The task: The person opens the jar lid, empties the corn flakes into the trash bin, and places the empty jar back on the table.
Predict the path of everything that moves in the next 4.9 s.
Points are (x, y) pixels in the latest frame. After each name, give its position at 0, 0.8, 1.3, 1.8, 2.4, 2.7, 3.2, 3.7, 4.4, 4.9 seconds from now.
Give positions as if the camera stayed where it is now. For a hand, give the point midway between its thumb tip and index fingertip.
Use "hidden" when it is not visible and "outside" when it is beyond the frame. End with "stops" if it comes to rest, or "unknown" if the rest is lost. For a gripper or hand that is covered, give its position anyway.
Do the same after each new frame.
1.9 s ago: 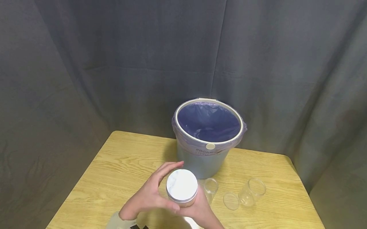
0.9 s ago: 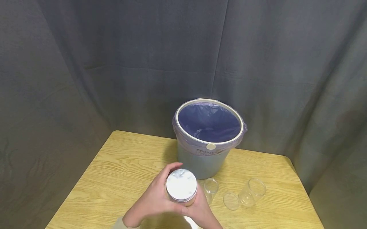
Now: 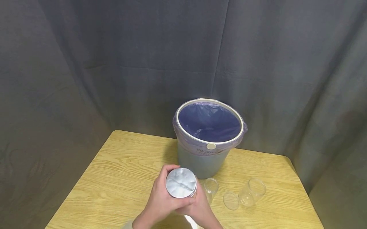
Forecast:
left hand: (187, 178) (187, 183) (186, 179) (185, 181) (189, 183) (184, 182) (184, 184) (185, 183) (186, 187) (185, 184)

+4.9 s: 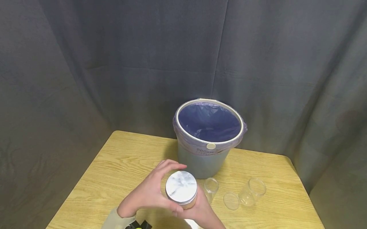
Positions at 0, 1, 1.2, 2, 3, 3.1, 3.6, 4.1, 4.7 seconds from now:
round silver metal jar lid: (181, 186) (181, 187) (180, 188) (181, 187) (183, 186) (182, 187) (183, 186) (181, 188) (175, 174)
left hand: (185, 183) (188, 185) (186, 185) (188, 183) (188, 184) (188, 184) (188, 185) (188, 186) (183, 172)

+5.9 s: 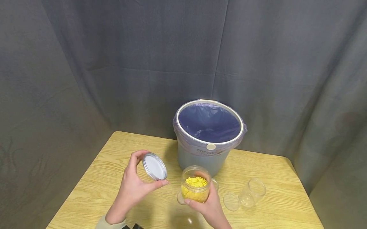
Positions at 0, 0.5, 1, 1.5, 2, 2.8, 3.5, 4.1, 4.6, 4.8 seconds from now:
round silver metal jar lid: (155, 167) (148, 170) (145, 174) (145, 174) (146, 175) stops
wide clear plastic jar: (196, 184) (213, 176) (231, 164) (245, 147) (250, 131) (245, 128) (241, 128) stops
yellow corn flakes: (195, 189) (212, 180) (229, 169) (245, 152) (251, 136) (246, 132) (240, 133) stops
left hand: (160, 164) (153, 166) (151, 170) (151, 171) (152, 171) stops
right hand: (191, 181) (206, 173) (223, 162) (238, 145) (244, 131) (241, 129) (239, 129) stops

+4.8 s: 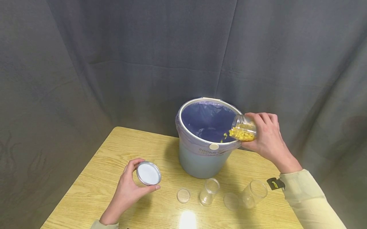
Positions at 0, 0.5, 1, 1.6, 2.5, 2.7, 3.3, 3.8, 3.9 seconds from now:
wide clear plastic jar: (244, 128) (244, 128) (243, 128) (243, 128) (239, 127) (239, 128) (240, 125) (232, 126) hidden
yellow corn flakes: (241, 134) (241, 134) (239, 133) (240, 132) (236, 133) (234, 133) (241, 132) hidden hidden
right hand: (241, 129) (240, 129) (240, 129) (239, 129) (235, 130) (234, 130) (236, 127) (235, 122) unknown

